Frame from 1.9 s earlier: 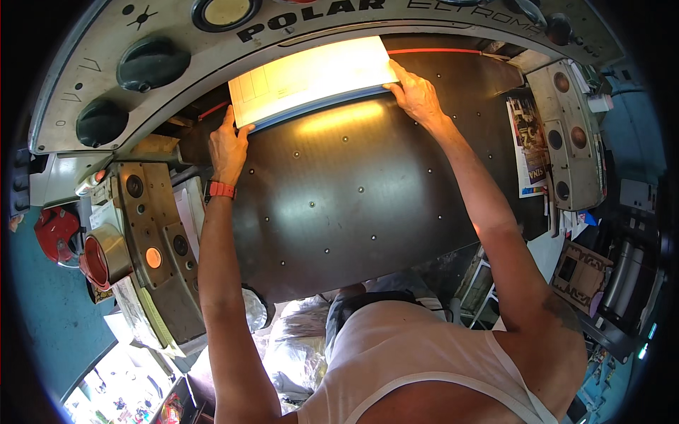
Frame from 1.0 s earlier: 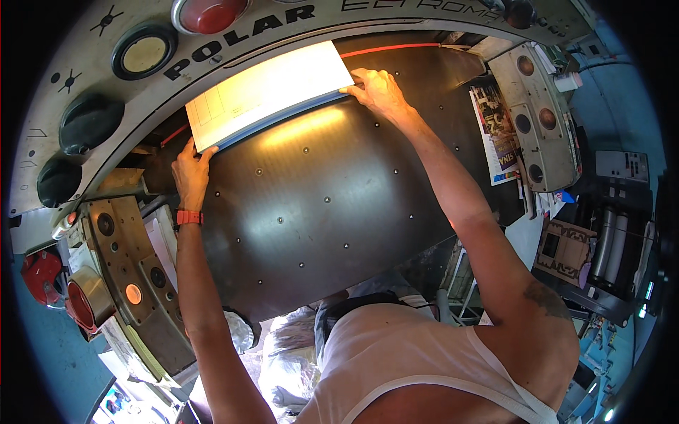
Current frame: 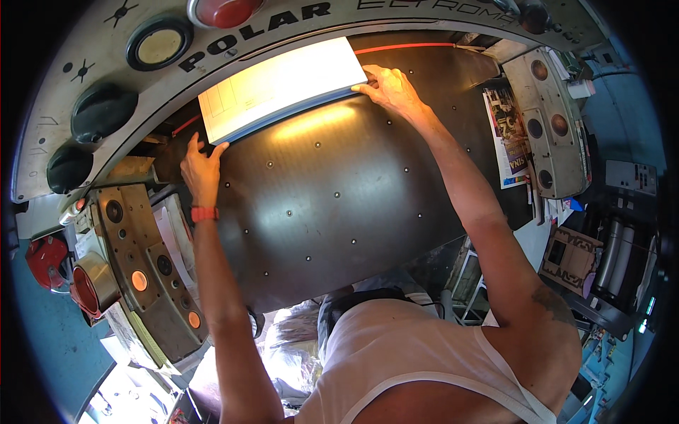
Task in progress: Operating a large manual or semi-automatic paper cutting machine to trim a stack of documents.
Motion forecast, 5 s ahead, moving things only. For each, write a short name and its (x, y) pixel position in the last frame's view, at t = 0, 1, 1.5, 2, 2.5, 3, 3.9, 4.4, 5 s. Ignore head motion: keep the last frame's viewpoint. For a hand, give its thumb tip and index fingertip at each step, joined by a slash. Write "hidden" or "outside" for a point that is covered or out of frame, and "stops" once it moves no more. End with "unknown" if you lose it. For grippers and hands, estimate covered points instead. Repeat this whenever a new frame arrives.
stack of white and blue paper: (282, 89) (288, 90) (280, 85) (285, 84) (282, 81) (280, 73) (274, 67) stops
left hand: (220, 141)/(202, 135) (280, 108)/(268, 97) (277, 104)/(262, 91) (282, 111)/(276, 94) (283, 102)/(275, 86) (277, 91)/(269, 75) (277, 87)/(261, 75) (240, 93)/(231, 94) (236, 94)/(221, 97)
right hand: (356, 87)/(363, 77) (424, 259)/(428, 250) (424, 240)/(424, 234) (427, 240)/(427, 234) (430, 241)/(430, 234) (433, 244)/(432, 238) (414, 282)/(417, 272) (310, 75)/(312, 69) (303, 76)/(313, 67)

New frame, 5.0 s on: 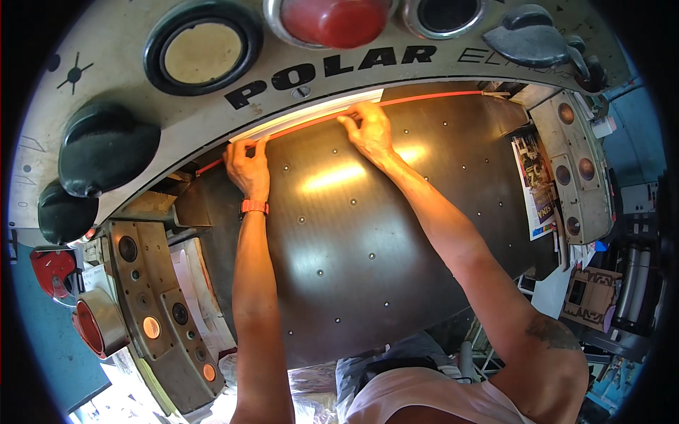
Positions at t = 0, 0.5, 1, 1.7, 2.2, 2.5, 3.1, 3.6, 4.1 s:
left hand: (266, 139)/(250, 140) (244, 131)/(237, 133) (254, 131)/(239, 134) (281, 126)/(272, 131) (250, 129)/(234, 127) (248, 128)/(233, 125) (254, 153)/(220, 153) (336, 335)/(325, 319) (329, 326)/(312, 310)
right hand: (337, 125)/(347, 115) (356, 93)/(376, 92) (355, 103)/(380, 82) (333, 105)/(345, 109) (367, 104)/(376, 82) (373, 107)/(379, 81) (391, 146)/(404, 116) (457, 310)/(455, 292) (462, 308)/(458, 287)

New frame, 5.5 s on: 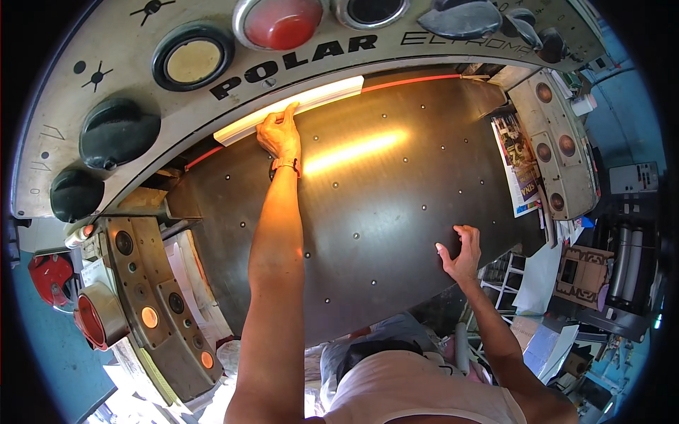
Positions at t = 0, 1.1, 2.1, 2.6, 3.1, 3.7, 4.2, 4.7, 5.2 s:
left hand: (296, 105)/(287, 117) (295, 104)/(286, 116) (295, 103)/(285, 115) (285, 108)/(276, 120) (286, 108)/(276, 122) (288, 109)/(278, 122) (285, 110)/(275, 124) (334, 299)/(318, 278) (322, 343)/(315, 315)
right hand: (439, 246)/(458, 228) (434, 279)/(447, 269) (440, 237)/(450, 240) (435, 229)/(452, 236) (437, 230)/(452, 236) (436, 231)/(451, 235) (435, 232)/(451, 236) (453, 248)/(457, 236) (493, 264)/(502, 248)

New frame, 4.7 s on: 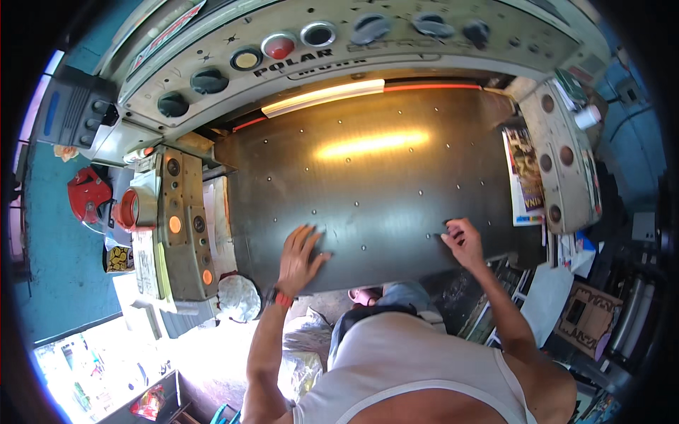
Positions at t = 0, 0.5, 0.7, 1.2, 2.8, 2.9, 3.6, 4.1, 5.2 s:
left hand: (328, 255)/(318, 232) (309, 296)/(308, 265) (334, 214)/(327, 198) (321, 97)/(307, 103) (314, 109)/(306, 110) (313, 119)/(304, 115) (292, 300)/(293, 269) (324, 188)/(318, 175) (323, 96)/(314, 106)
right hand: (445, 237)/(450, 226) (486, 266)/(496, 252) (447, 275)/(440, 276) (451, 252)/(443, 253) (453, 300)/(459, 284) (459, 298)/(465, 280) (492, 264)/(489, 241) (444, 272)/(435, 271) (453, 260)/(440, 253)

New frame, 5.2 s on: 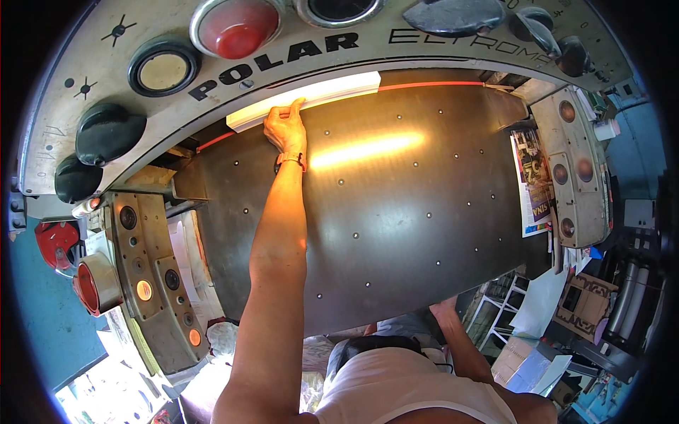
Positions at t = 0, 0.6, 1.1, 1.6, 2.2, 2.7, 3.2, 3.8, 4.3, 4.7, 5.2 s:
bunch of paper offcut strips: hidden hidden hidden hidden hidden (316, 139) (316, 139) (310, 127) (312, 160) (331, 193) (357, 309)
left hand: (303, 100)/(292, 113) (300, 97)/(289, 112) (317, 312)/(308, 283) (291, 338)/(286, 311) (291, 337)/(288, 311) unknown
right hand: (457, 274)/(442, 267) (467, 306)/(461, 302) (508, 281)/(510, 255) (502, 279)/(510, 250) (500, 275)/(511, 248) (499, 273)/(510, 248) (497, 276)/(505, 243) (340, 147)/(340, 104) (326, 159)/(328, 119) (356, 202)/(348, 185) (371, 315)/(376, 297)

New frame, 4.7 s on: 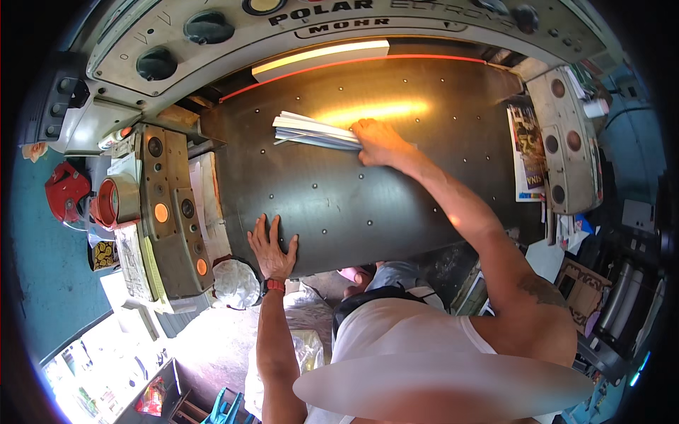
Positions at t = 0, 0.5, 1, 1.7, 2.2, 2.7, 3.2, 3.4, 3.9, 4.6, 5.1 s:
bunch of paper offcut strips: (342, 138) (358, 245) (357, 260) (394, 395) hidden hidden hidden hidden hidden hidden hidden
left hand: (294, 238)/(277, 217) (356, 260)/(367, 221) (341, 256)/(357, 244) (411, 384)/(433, 386) (370, 305)/(386, 296) (350, 282)/(365, 269) (297, 230)/(290, 214) (302, 234)/(292, 218) (302, 232)/(290, 216) (249, 76)/(245, 81) (239, 90)/(237, 95)
right hand: (363, 150)/(357, 135) (371, 258)/(377, 238) (348, 263)/(370, 242) (398, 391)/(395, 388) (376, 403)/(371, 409) (398, 396)/(397, 399) (448, 216)/(466, 202) (438, 186)/(463, 169) (439, 192)/(461, 171) (406, 74)/(419, 71) (374, 39)/(393, 42)

